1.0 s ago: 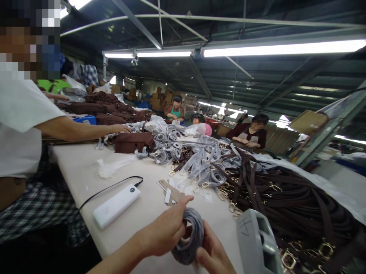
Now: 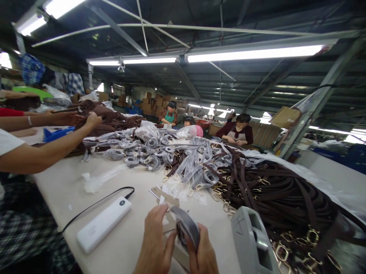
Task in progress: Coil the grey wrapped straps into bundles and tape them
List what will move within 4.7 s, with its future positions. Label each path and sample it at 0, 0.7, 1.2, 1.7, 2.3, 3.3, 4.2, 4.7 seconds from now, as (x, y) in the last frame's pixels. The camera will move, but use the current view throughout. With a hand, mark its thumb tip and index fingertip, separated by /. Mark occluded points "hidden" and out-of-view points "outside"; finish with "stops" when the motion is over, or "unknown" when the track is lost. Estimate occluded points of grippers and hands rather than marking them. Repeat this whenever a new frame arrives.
grey plastic-wrapped strap: (186, 228) (163, 225) (140, 217) (133, 210) (162, 206) (173, 216) stops
brown and white paper strip: hidden hidden (168, 198) (159, 191) (172, 217) (163, 210) (163, 207) (167, 209)
right hand: (189, 237)/(191, 226) (171, 246)/(168, 230) (175, 206)/(170, 212) (167, 191)/(168, 193) (178, 217)/(181, 230) (171, 226)/(170, 231) (179, 228)/(178, 235) (182, 225)/(177, 229)

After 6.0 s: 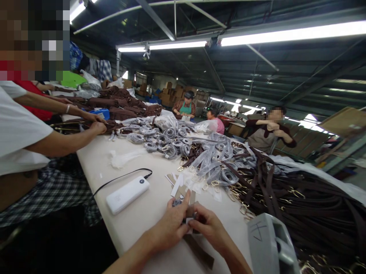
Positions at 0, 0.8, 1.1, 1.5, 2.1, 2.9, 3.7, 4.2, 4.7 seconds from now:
grey plastic-wrapped strap: (180, 205) (183, 214) (184, 222) (186, 220) (186, 238) (187, 238) (198, 201) (201, 203) (207, 198)
brown and white paper strip: (190, 207) (191, 224) (193, 225) (188, 211) (194, 225) (195, 230) (195, 209) (199, 210) (203, 205)
left hand: (189, 229)/(193, 191) (192, 223)/(192, 219) (193, 226)/(194, 217) (192, 217)/(195, 213) (196, 231)/(197, 227) (196, 218)/(193, 219) (199, 205)/(196, 209) (204, 208)/(199, 207) (210, 205)/(203, 205)
right hand: (190, 222)/(186, 218) (193, 219)/(187, 224) (196, 222)/(187, 223) (203, 221)/(195, 221) (194, 222)/(190, 224) (200, 225)/(187, 219) (199, 209)/(198, 219) (206, 208)/(203, 217) (236, 216)/(232, 216)

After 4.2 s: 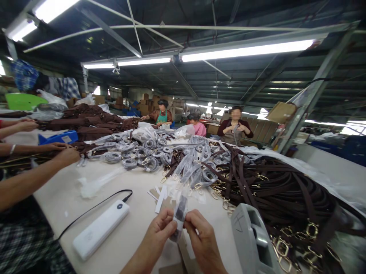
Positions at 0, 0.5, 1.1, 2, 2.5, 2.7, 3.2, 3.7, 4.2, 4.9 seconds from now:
grey plastic-wrapped strap: (179, 216) (184, 209) (208, 225) (213, 230) (216, 246) (223, 256) (215, 253) (215, 256) (216, 253) (227, 264)
brown and white paper strip: (178, 225) (181, 217) (204, 220) (205, 218) (213, 235) (221, 251) (215, 248) (213, 251) (216, 253) outside
piece of clear tape: hidden hidden (276, 267) outside outside (226, 261) (217, 250) (216, 255) (218, 256) hidden
left hand: (180, 221)/(178, 221) (186, 216)/(182, 217) (207, 220)/(202, 219) (205, 215)/(201, 216) (214, 234)/(208, 233) (223, 248)/(215, 246) (220, 246)/(211, 247) (219, 251)/(209, 252) (223, 255)/(215, 252) outside/(226, 262)
right hand: (185, 220)/(183, 231) (211, 219)/(209, 221) (274, 251)/(278, 267) outside outside (225, 258)/outside (216, 250)/(232, 273) (217, 257)/(216, 262) (219, 253)/(230, 271) outside/(230, 266)

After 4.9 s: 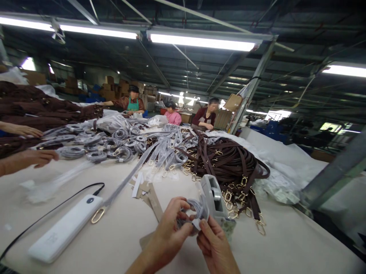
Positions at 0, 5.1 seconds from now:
left hand: (190, 224)/(192, 214) outside
right hand: (200, 220)/(195, 217) outside

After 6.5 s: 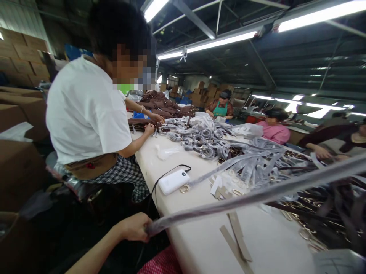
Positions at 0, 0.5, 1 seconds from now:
grey plastic-wrapped strap: (252, 198) (253, 242) (251, 267)
left hand: (147, 239)/(149, 239) (152, 228)/(157, 228) outside/(231, 229)

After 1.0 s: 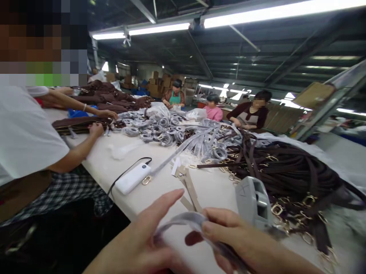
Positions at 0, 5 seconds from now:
grey plastic-wrapped strap: (192, 222) (183, 202)
left hand: (173, 248)/(179, 201) (163, 210)/(162, 233)
right hand: (197, 223)/(197, 234) (176, 222)/(172, 215)

